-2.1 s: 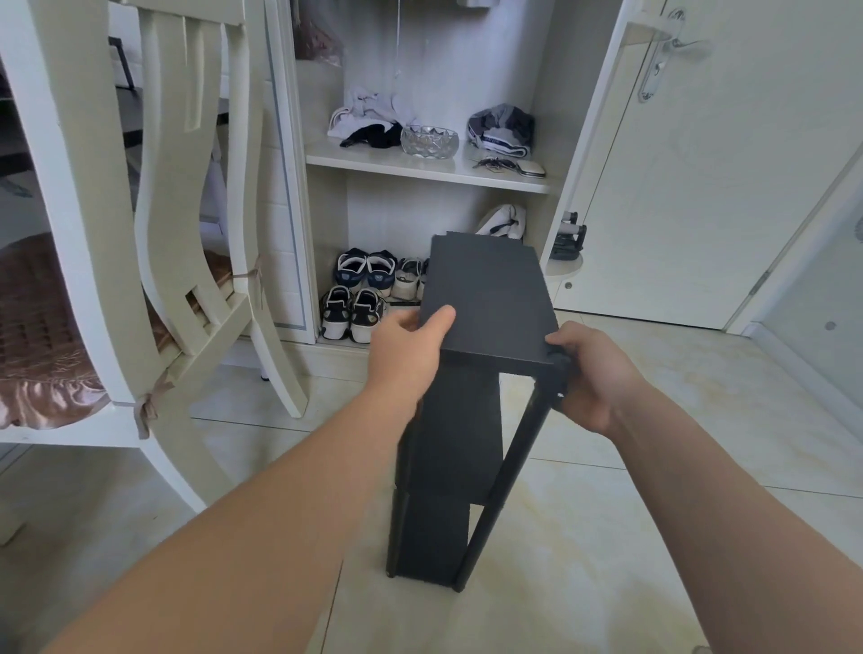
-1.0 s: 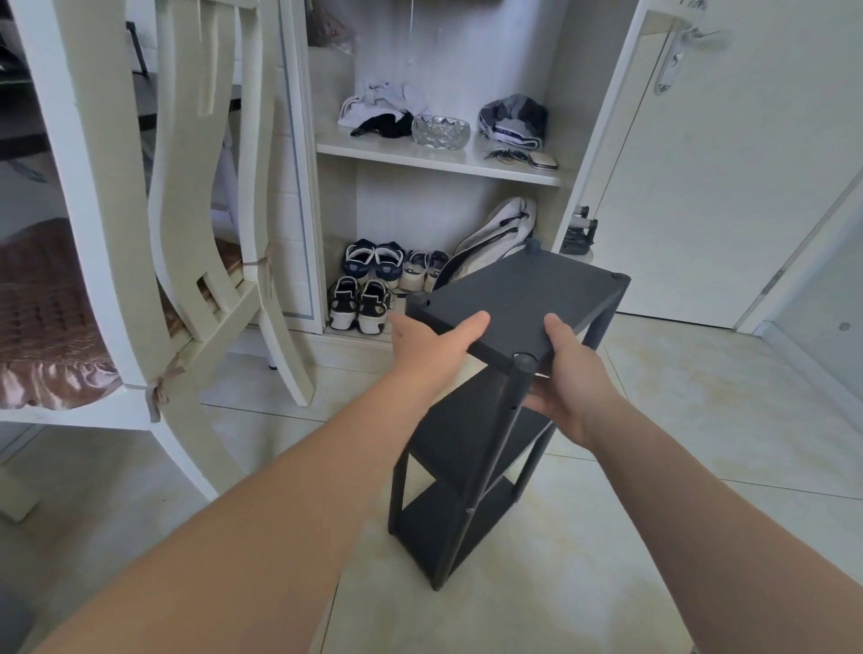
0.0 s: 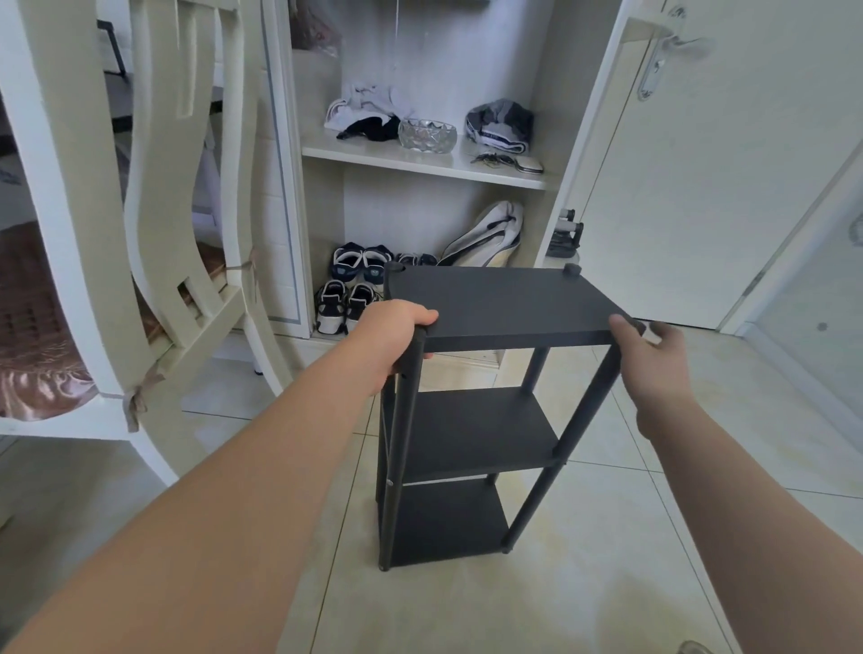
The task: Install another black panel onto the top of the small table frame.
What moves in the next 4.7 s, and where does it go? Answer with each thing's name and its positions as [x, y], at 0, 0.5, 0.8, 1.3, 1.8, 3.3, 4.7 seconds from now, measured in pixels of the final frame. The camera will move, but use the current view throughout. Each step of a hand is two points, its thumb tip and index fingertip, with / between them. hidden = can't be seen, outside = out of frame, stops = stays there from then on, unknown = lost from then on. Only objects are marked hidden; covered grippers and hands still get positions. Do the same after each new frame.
black rectangular panel: [510, 306] [503, 310] [501, 310] [501, 312] [500, 313] [506, 315] [500, 330]
left hand: [437, 319]/[429, 322] [417, 306]/[415, 310] [417, 311]/[416, 311] [407, 303]/[415, 305] [408, 300]/[414, 311] [421, 306]/[419, 309] [419, 329]/[419, 333]
right hand: [615, 313]/[639, 324] [605, 327]/[601, 343] [604, 330]/[603, 345] [605, 328]/[604, 347] [604, 330]/[603, 348] [609, 333]/[608, 349] [602, 343]/[620, 356]

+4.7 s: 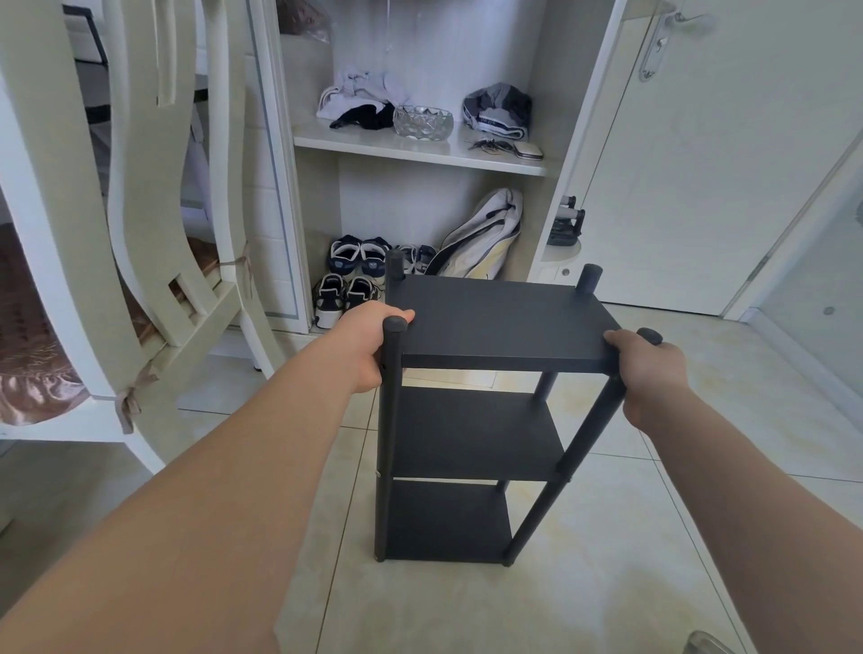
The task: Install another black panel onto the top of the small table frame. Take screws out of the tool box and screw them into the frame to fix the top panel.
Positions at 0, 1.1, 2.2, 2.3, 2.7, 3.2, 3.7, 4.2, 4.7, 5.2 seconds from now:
black table frame with shelves: [473, 433] [471, 433] [472, 434] [472, 434] [475, 424] [511, 450] [488, 461] [443, 461] [448, 448] [458, 451]
black rectangular panel: [502, 322] [498, 327] [497, 324] [497, 326] [537, 308] [657, 387] [660, 476] [589, 494] [578, 479] [582, 476]
left hand: [418, 322]/[417, 327] [417, 323]/[415, 329] [376, 458]/[394, 430] [411, 452]/[406, 441] [455, 378]/[437, 397] [590, 417]/[570, 430] [587, 494]/[568, 487] [530, 481]/[516, 471] [555, 484]/[552, 469] [657, 627]/[661, 612]
right hand: [607, 333]/[627, 346] [606, 336]/[623, 350] [588, 332]/[602, 284] [554, 353]/[555, 304] [561, 346]/[568, 297] [678, 347]/[678, 361] [710, 479]/[702, 483] [625, 493]/[618, 493] [658, 537]/[655, 515] outside

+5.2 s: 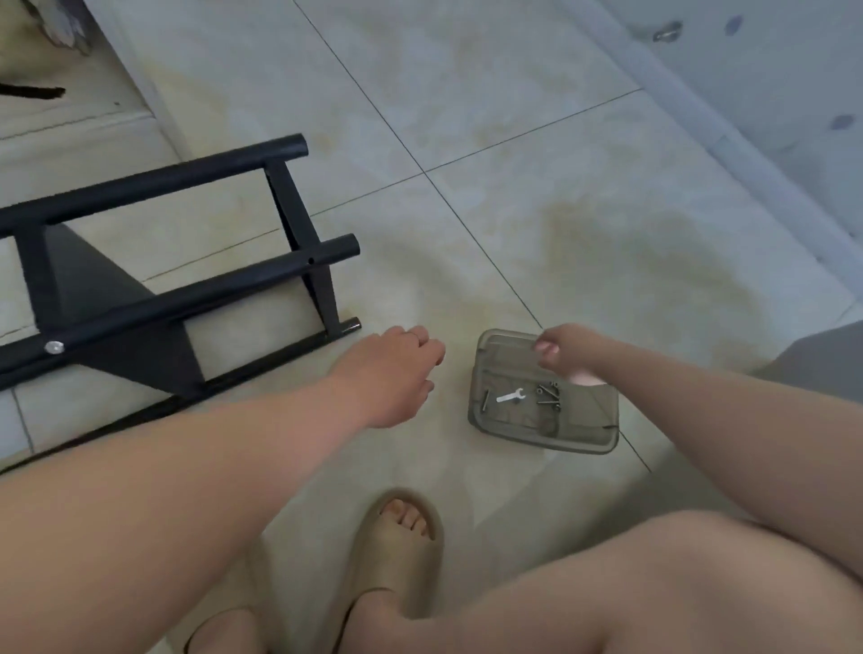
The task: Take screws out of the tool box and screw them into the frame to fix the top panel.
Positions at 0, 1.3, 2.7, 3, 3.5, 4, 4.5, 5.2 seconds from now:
black table frame with shelves: [101, 307] [101, 307] [57, 277] [49, 281] [49, 281] [47, 279] [46, 280] [13, 294]
black rectangular panel: [302, 245] [302, 245] [292, 262] [285, 254] [289, 245] [293, 247] [293, 247] [264, 257]
silver screw: [485, 401] [495, 359] [282, 296] [280, 293] hidden hidden hidden [264, 286]
left hand: [433, 374]/[436, 352] [427, 386]/[443, 360] [301, 269]/[286, 292] [293, 265]/[279, 289] [284, 257]/[284, 287] [285, 259]/[286, 287] [284, 260]/[284, 290] [218, 251]/[220, 271]
right hand: [542, 355]/[536, 350] [496, 368]/[492, 366] [317, 290]/[309, 290] [313, 286]/[309, 289] [297, 300]/[305, 300] [297, 298]/[303, 300] [297, 290]/[306, 287] [263, 296]/[282, 284]

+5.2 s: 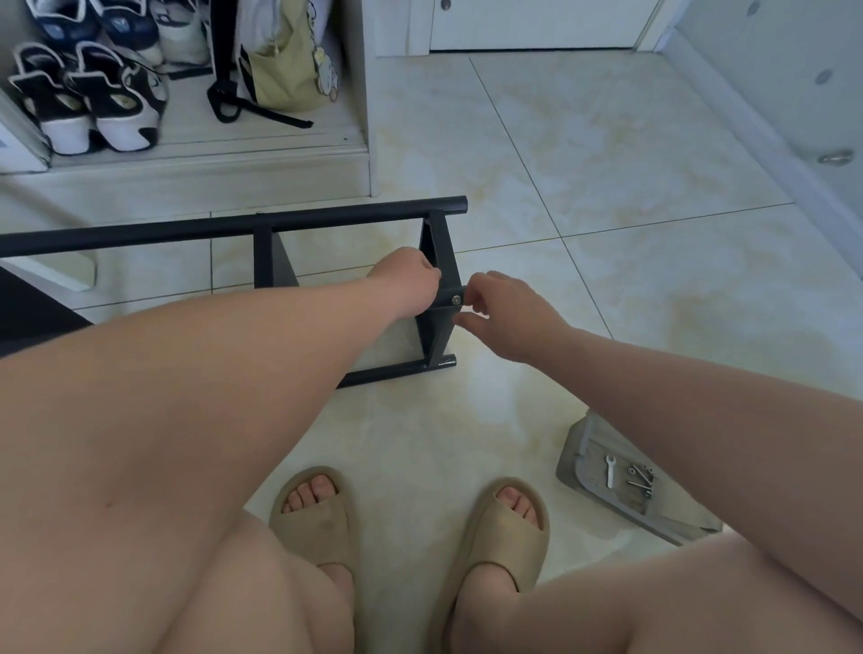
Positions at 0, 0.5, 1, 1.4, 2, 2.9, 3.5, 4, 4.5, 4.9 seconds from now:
black table frame with shelves: [275, 264] [364, 342] [364, 342] [364, 342] [364, 342] [364, 342] [273, 287] [279, 311] [281, 415] [272, 470]
black rectangular panel: [444, 281] [438, 286] [438, 286] [438, 286] [438, 286] [438, 286] [432, 283] [450, 347] [469, 491] [474, 546]
left hand: [429, 269]/[430, 284] [580, 349]/[571, 353] [575, 479]/[584, 469] [574, 470]/[582, 472] [574, 481]/[582, 471] [439, 264]/[471, 308] [379, 313]/[328, 319] [378, 382]/[323, 378] [372, 560]/[313, 513] [393, 648]/[343, 635]
right hand: [457, 311]/[472, 306] [608, 406]/[598, 364] [656, 478]/[645, 474] [638, 474]/[629, 471] [622, 475]/[623, 466] [449, 305]/[440, 287] [439, 315]/[448, 275] [462, 397]/[477, 360] [459, 594]/[504, 577] outside

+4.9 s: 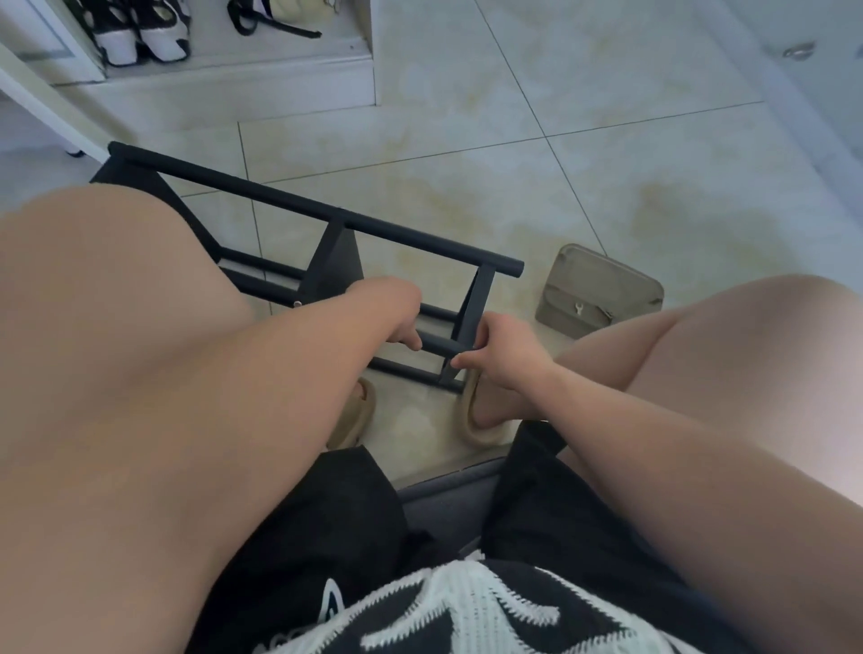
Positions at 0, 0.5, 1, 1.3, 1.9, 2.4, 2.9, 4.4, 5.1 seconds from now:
left hand: [420, 343]/[390, 328] [427, 314]/[396, 322] [430, 296]/[424, 308] [433, 306]/[448, 310] [456, 322]/[460, 327] [451, 328]/[445, 335] [453, 330]/[457, 341] [453, 331]/[451, 338] [445, 330]/[450, 341]
right hand: [450, 366]/[481, 347] [447, 363]/[475, 250] [450, 355]/[470, 246] stops

